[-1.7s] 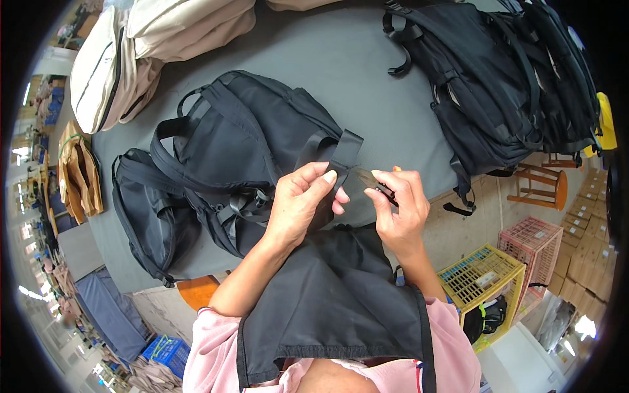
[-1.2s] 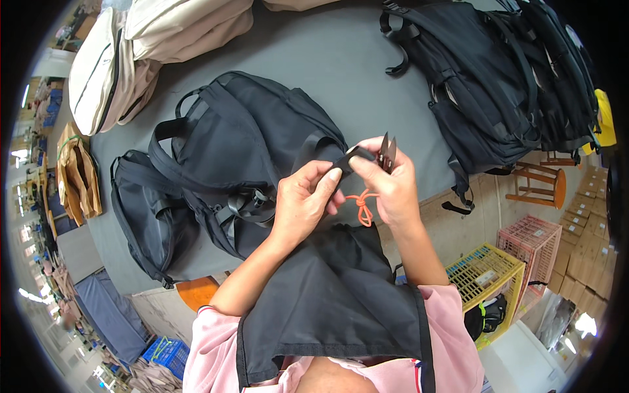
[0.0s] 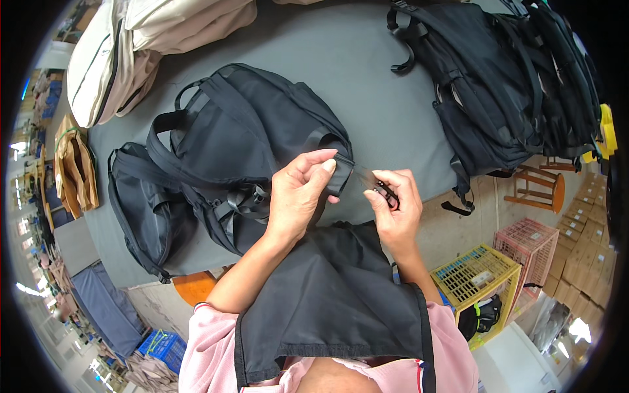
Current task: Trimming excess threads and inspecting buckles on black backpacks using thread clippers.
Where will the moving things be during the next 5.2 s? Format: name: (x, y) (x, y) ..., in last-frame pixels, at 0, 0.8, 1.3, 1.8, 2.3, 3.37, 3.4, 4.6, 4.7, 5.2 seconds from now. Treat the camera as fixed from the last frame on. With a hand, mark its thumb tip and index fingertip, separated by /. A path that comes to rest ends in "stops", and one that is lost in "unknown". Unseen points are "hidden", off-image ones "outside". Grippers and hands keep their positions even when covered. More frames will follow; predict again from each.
thread clippers with orange cord: (381, 188) (369, 183) (366, 185) (376, 200) (378, 167) (373, 190) (373, 190) (364, 145) (365, 154) (380, 149)
left hand: (334, 159)/(336, 151) (330, 164)/(334, 154) (329, 167)/(343, 158) (333, 166)/(341, 155) (344, 168)/(350, 177) (340, 171)/(348, 183) (340, 172)/(349, 183) (314, 149)/(315, 141) (314, 146)/(316, 140) (328, 169)/(330, 163)
right hand: (370, 188)/(379, 173) (364, 187)/(372, 173) (352, 190)/(362, 172) (352, 194)/(356, 170) (366, 169)/(368, 165) (371, 195)/(378, 182) (372, 195)/(378, 182) (349, 143)/(351, 141) (348, 154)/(351, 149) (364, 152)/(361, 146)

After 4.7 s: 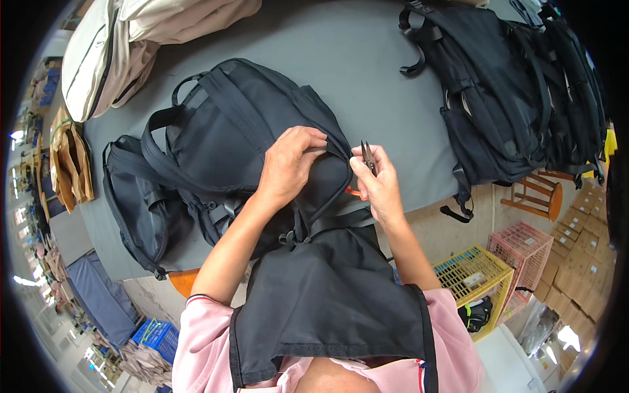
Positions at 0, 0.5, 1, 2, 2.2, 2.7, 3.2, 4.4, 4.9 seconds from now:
black backpack: (248, 142) (256, 145) (249, 150) (247, 147) (250, 143) (258, 145) (268, 144) (238, 59) (538, 99)
thread clippers with orange cord: (369, 159) (384, 154) (331, 156) (273, 190) (271, 199) (323, 128) (307, 62) (447, 82) hidden
left hand: (317, 149)/(319, 143) (330, 174)/(333, 169) (219, 161)/(171, 144) (220, 193)/(203, 158) (234, 208)/(221, 179) (215, 147)/(175, 121) (226, 150)/(184, 125) (163, 106)/(153, 92) (508, 59)/(474, 27)
right hand: (351, 158)/(355, 153) (368, 156)/(365, 150) (309, 152)/(308, 147) (264, 200)/(258, 161) (262, 206)/(256, 175) (302, 126)/(305, 120) (294, 62)/(303, 69) (412, 60)/(443, 37) unknown

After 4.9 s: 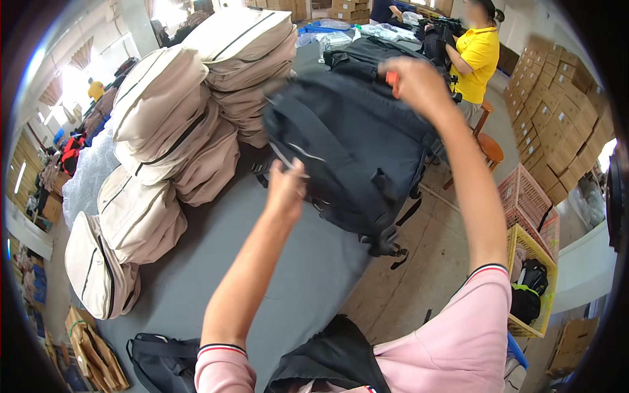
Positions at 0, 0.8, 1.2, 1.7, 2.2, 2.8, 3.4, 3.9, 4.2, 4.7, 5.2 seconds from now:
black backpack: (354, 147) (342, 172) stops
black backpack: (167, 365) (171, 382) (200, 364) (238, 329) (203, 329) (192, 320) (191, 318) (190, 318) (192, 318) (190, 317) (197, 320)
thread clippers with orange cord: (391, 75) (295, 237) (203, 307) (224, 263) (220, 282) (194, 283) (198, 286) (198, 287) (199, 286) (203, 277) (203, 264)
left hand: (302, 162)/(285, 160) (226, 383)/(193, 378) (257, 364)/(238, 352) (208, 317)/(207, 313) (177, 278)/(182, 271) (183, 287)/(178, 272) (188, 290)/(180, 275) (187, 291)/(180, 276) (188, 291)/(182, 277) (186, 289)/(179, 275) (182, 299)/(172, 282)
right hand: (394, 74)/(387, 71) (277, 233)/(278, 237) (198, 320)/(202, 323) (218, 277)/(222, 267) (212, 291)/(215, 284) (194, 288)/(190, 276) (201, 288)/(194, 281) (199, 291)/(193, 281) (200, 289)/(194, 281) (204, 283)/(201, 274) (199, 271)/(198, 263)

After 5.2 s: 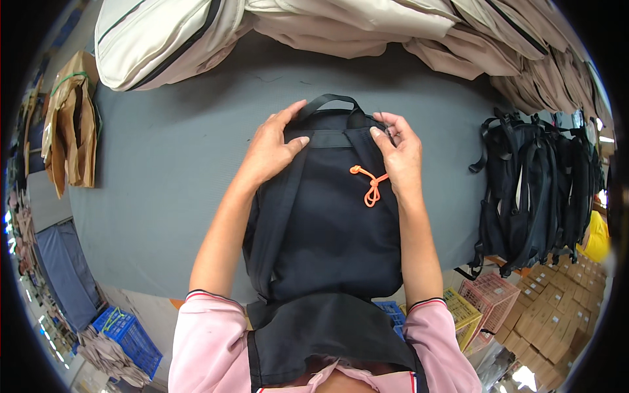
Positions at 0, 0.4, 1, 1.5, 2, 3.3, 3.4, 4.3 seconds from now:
thread clippers with orange cord: (387, 133) (338, 108) (322, 113) (336, 116) (330, 112) (328, 105) (339, 94) (328, 110)
left hand: (301, 138)/(302, 102) (299, 127)/(304, 106) (307, 117)/(305, 105) (306, 118)/(309, 109) (305, 114)/(303, 103) (303, 114)/(294, 101) (302, 113)/(296, 101) (292, 101)/(291, 108)
right hand: (371, 132)/(376, 121) (332, 114)/(337, 100) (323, 115)/(322, 107) (333, 123)/(339, 113) (331, 119)/(333, 106) (325, 105)/(330, 96) (343, 91)/(338, 90) (327, 117)/(328, 105)

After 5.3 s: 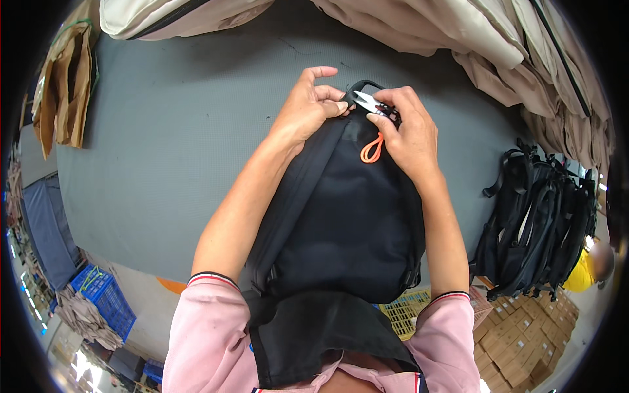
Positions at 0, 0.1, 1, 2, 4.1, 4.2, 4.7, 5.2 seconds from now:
black backpack: (339, 208) (340, 209) (352, 201) (345, 198) (348, 214) (348, 220) (348, 229) (347, 231)
thread clippers with orange cord: (376, 106) (371, 107) (422, 130) (407, 114) (428, 196) (423, 210) stops
left hand: (344, 106)/(334, 76) (345, 107)/(334, 74) (397, 99)/(393, 96) (394, 84)/(385, 91) (393, 186)/(386, 150) (390, 198)/(388, 172) (390, 198)/(395, 182) (388, 200)/(396, 186)
right hand: (374, 112)/(382, 97) (371, 115)/(376, 100) (409, 129)/(415, 120) (391, 114)/(391, 115) (401, 192)/(408, 175) (402, 211)/(413, 192) (419, 212)/(430, 202) (426, 218)/(436, 204)

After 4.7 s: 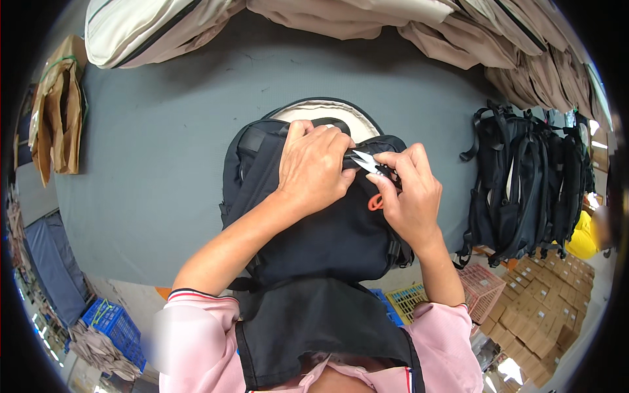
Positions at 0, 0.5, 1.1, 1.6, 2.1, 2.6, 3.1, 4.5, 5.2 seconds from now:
black backpack: (313, 201) (312, 203) (313, 204) (309, 203) (303, 185) (303, 193) (304, 194) (308, 194) (303, 195)
thread clippers with orange cord: (376, 168) (378, 165) (393, 171) (381, 165) (381, 123) (304, 102) (300, 108) (306, 96) (287, 141)
left hand: (349, 166)/(347, 149) (347, 168)/(348, 152) (350, 170)/(349, 153) (349, 165)/(347, 144) (271, 107)/(267, 110) (281, 153)/(275, 134) (278, 147)/(278, 128) (294, 159)/(283, 123) (293, 171)/(283, 137)
right hand: (377, 172)/(382, 158) (383, 175)/(387, 157) (387, 177)/(392, 162) (378, 168)/(382, 154) (369, 122)/(375, 110) (294, 108)/(296, 95) (292, 119)/(299, 123) (295, 106)/(300, 108) (289, 147)/(293, 140)

